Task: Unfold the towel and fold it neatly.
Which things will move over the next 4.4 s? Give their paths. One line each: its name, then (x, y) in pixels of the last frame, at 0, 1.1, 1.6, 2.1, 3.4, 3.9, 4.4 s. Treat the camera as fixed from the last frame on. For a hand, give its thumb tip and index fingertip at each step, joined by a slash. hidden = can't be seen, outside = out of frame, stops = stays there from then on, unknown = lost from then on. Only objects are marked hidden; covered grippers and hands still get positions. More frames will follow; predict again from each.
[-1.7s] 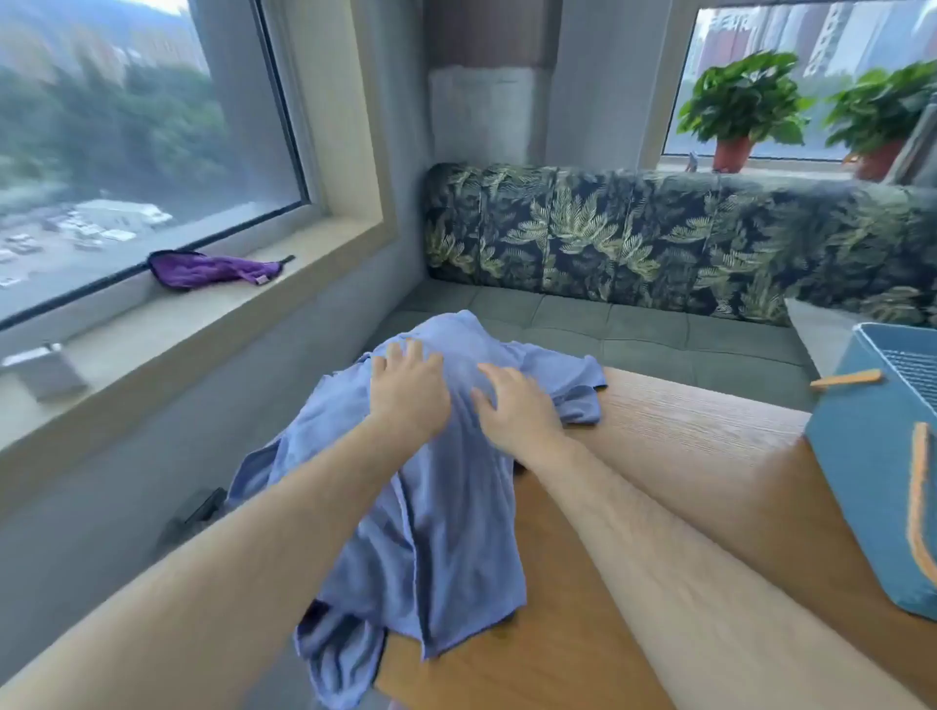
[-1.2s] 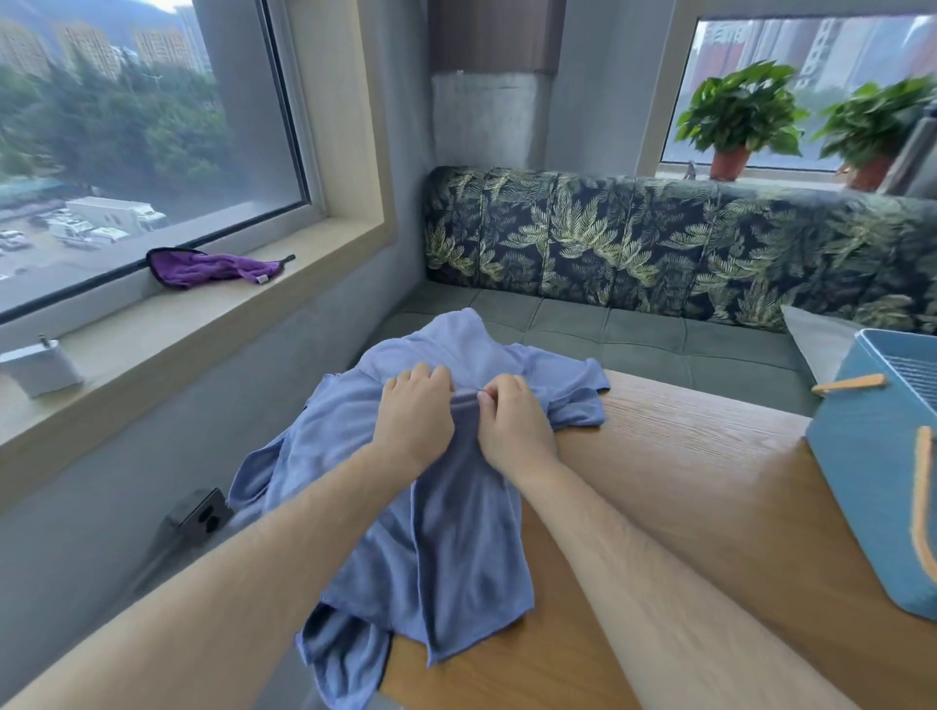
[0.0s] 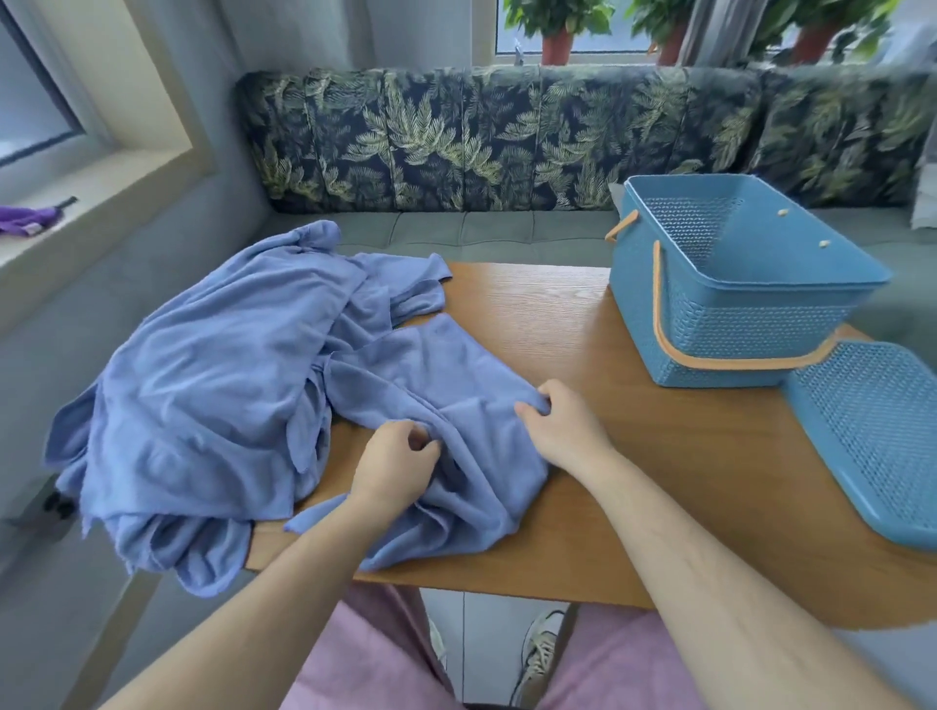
plain blue towel: (439, 432) (501, 410) (512, 268) (506, 351) (500, 434) (508, 443) (516, 486)
left hand: (429, 446)/(410, 461) (337, 193)/(351, 142) (367, 116)/(377, 101) (406, 393)/(412, 391) (488, 451)/(490, 425) (484, 402)/(481, 373) (464, 429)/(458, 418)
right hand: (523, 403)/(538, 415) (827, 154)/(800, 137) (712, 123)/(717, 102) (606, 401)/(609, 396) (527, 454)/(540, 429) (561, 397)/(569, 386) (591, 434)/(587, 427)

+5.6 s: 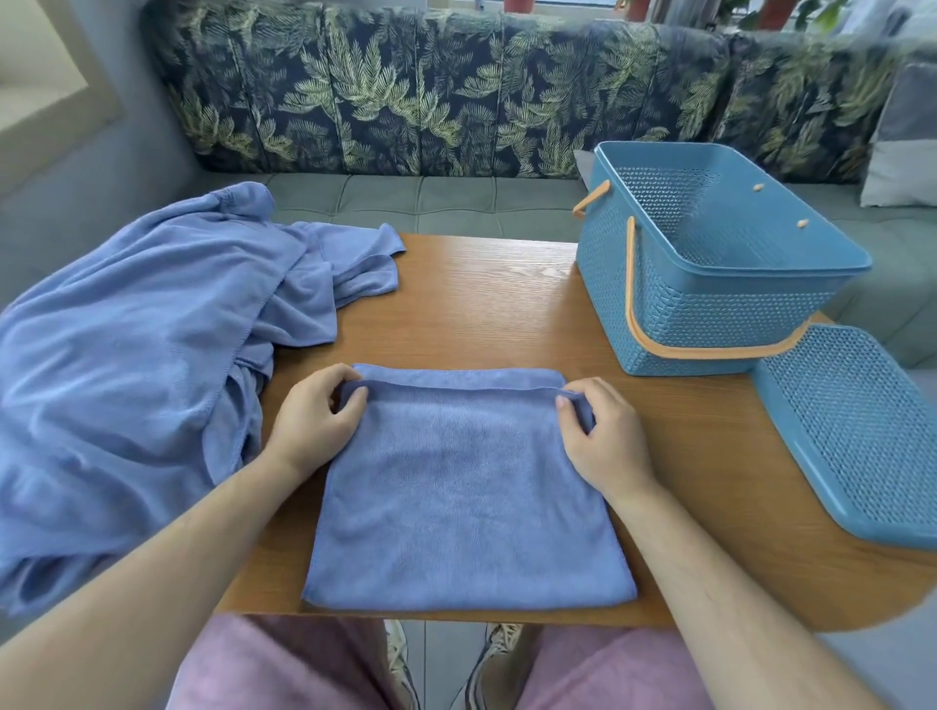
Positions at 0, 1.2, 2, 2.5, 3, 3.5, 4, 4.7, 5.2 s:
plain blue towel: (466, 490) (465, 472) (500, 533) (477, 254) (466, 452) (467, 504) (464, 435) stops
left hand: (361, 393)/(362, 393) (349, 353)/(344, 357) (176, 205)/(154, 213) (256, 190)/(249, 180) (336, 509)/(333, 511) (327, 501)/(322, 502) (348, 380)/(349, 382) (456, 422)/(460, 390) (398, 419)/(398, 379)
right hand: (565, 400)/(563, 404) (578, 368)/(592, 372) (860, 283)/(862, 272) (688, 219)/(680, 221) (594, 526)/(589, 514) (629, 524)/(630, 531) (575, 381)/(580, 395) (465, 412)/(465, 376) (536, 413)/(544, 381)

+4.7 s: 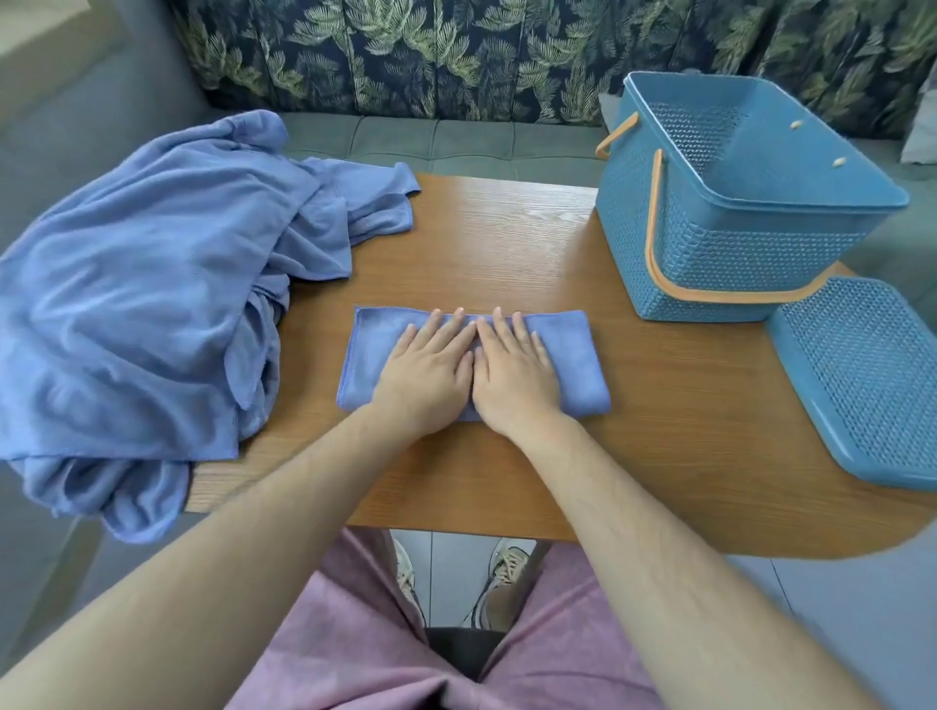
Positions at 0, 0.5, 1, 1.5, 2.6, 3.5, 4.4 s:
plain blue towel: (473, 363) (474, 366) (475, 363) (465, 369) (468, 403) (471, 347) (465, 274)
left hand: (471, 355)/(475, 327) (414, 352)/(413, 314) (434, 365)/(444, 347) (447, 397)/(454, 373) (421, 515)/(420, 477) (434, 315)/(441, 307) (462, 291)/(461, 262)
right hand: (480, 347)/(480, 313) (549, 351)/(559, 322) (459, 384)/(466, 370) (478, 404)/(478, 377) (531, 484)/(532, 472) (506, 337)/(501, 295) (473, 297)/(475, 266)

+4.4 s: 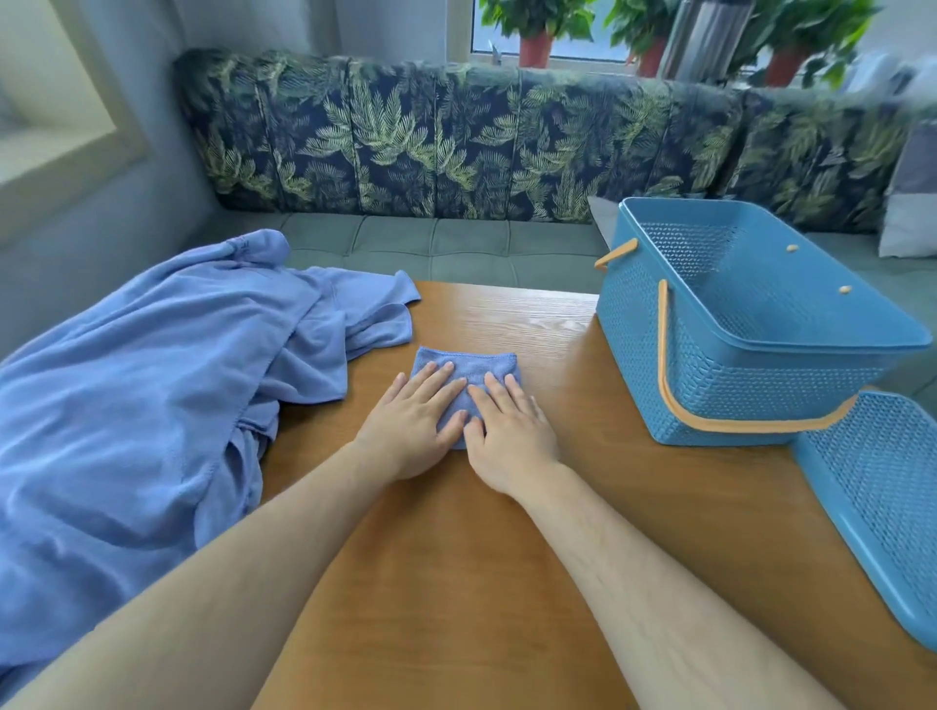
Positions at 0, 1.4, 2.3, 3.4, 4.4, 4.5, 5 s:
plain blue towel: (466, 392) (454, 327) stops
blue towel with Yoga Fitness print: hidden (156, 427) (247, 394) (436, 509) (475, 539) (473, 532) (478, 523)
left hand: (463, 412)/(461, 374) (186, 367)/(184, 351) (187, 382)/(178, 361) (441, 473)/(418, 501) (331, 356)/(325, 395) (290, 318)/(274, 362) (242, 267)/(220, 225)
right hand: (474, 414)/(475, 378) (186, 380)/(187, 385) (335, 362)/(334, 355) (541, 482)/(541, 495) (661, 419)/(670, 420) (695, 387)/(706, 377) (788, 334)/(769, 278)

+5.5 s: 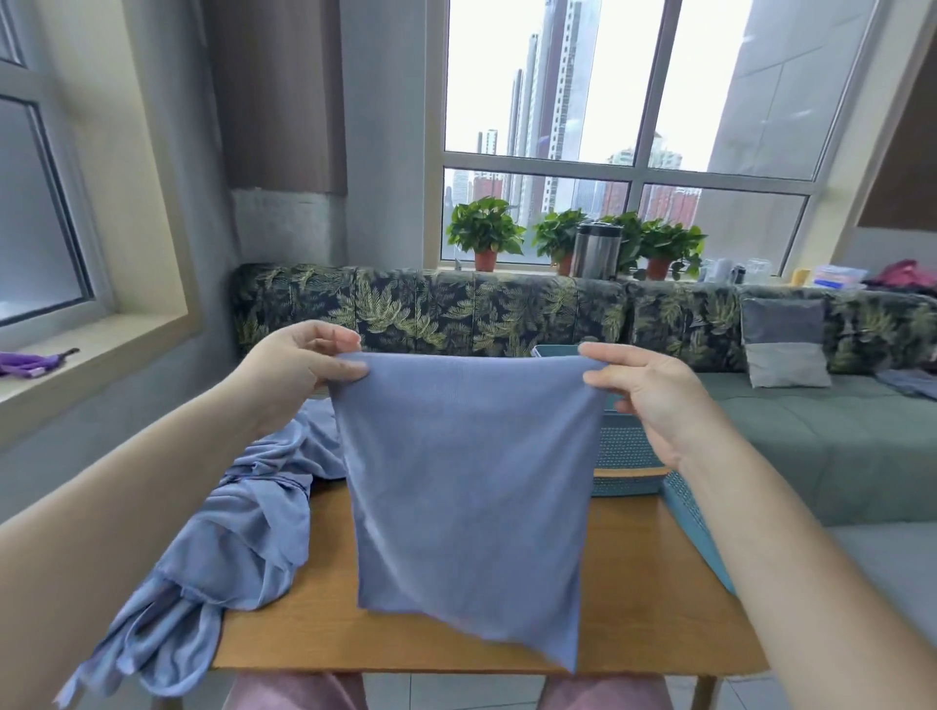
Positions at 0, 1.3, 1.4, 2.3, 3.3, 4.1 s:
blue towel with Yoga Fitness print: (468, 490) (446, 489) (447, 493) (449, 546) (446, 589) (448, 592)
left hand: (366, 374)/(358, 345) (359, 562)/(373, 562) (368, 572)/(371, 574) (446, 546)/(434, 522) (386, 519)/(381, 514) (381, 505)/(371, 505)
right hand: (585, 378)/(579, 351) (539, 570)/(525, 562) (532, 575)/(525, 571) (467, 542)/(474, 511) (512, 522)/(514, 518) (516, 506)/(518, 503)

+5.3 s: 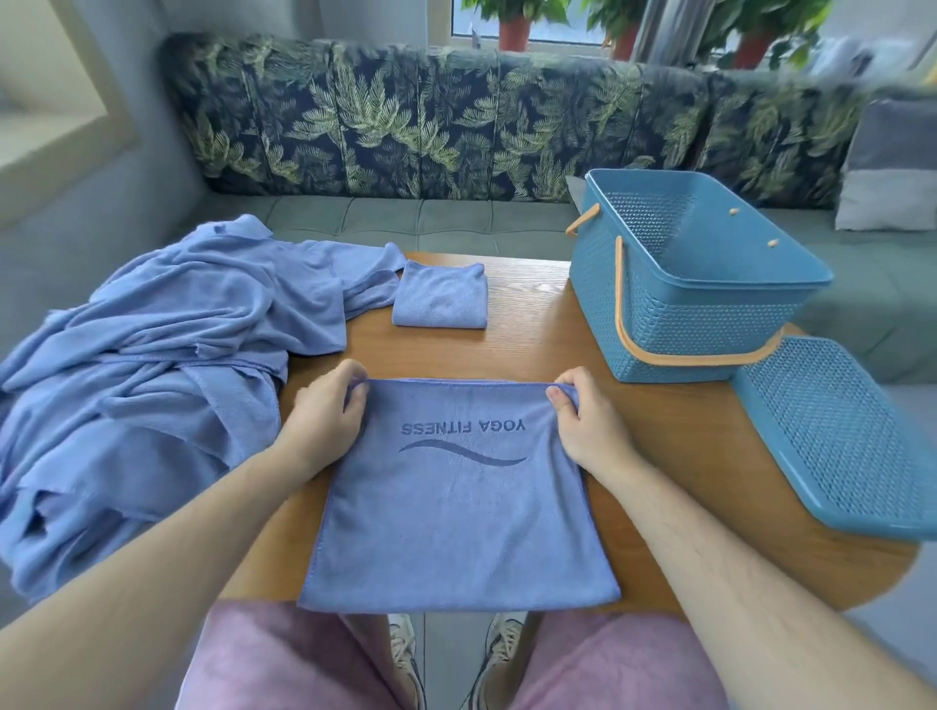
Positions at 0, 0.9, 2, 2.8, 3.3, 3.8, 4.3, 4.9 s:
blue towel with Yoga Fitness print: (460, 492) (456, 417) (466, 378) (457, 476) (453, 462) (454, 467) (458, 486) (457, 449)
left hand: (362, 387)/(364, 385) (205, 264)/(218, 236) (338, 410)/(340, 410) (350, 441)/(353, 443) (406, 437)/(388, 399) (381, 461)/(363, 439) (346, 441)/(342, 455) (370, 409)/(337, 391)
right hand: (554, 391)/(557, 397) (736, 302)/(716, 303) (589, 426)/(584, 427) (570, 443)/(563, 438) (501, 435)/(511, 398) (528, 462)/(537, 439) (566, 463)/(573, 455) (547, 405)/(564, 396)

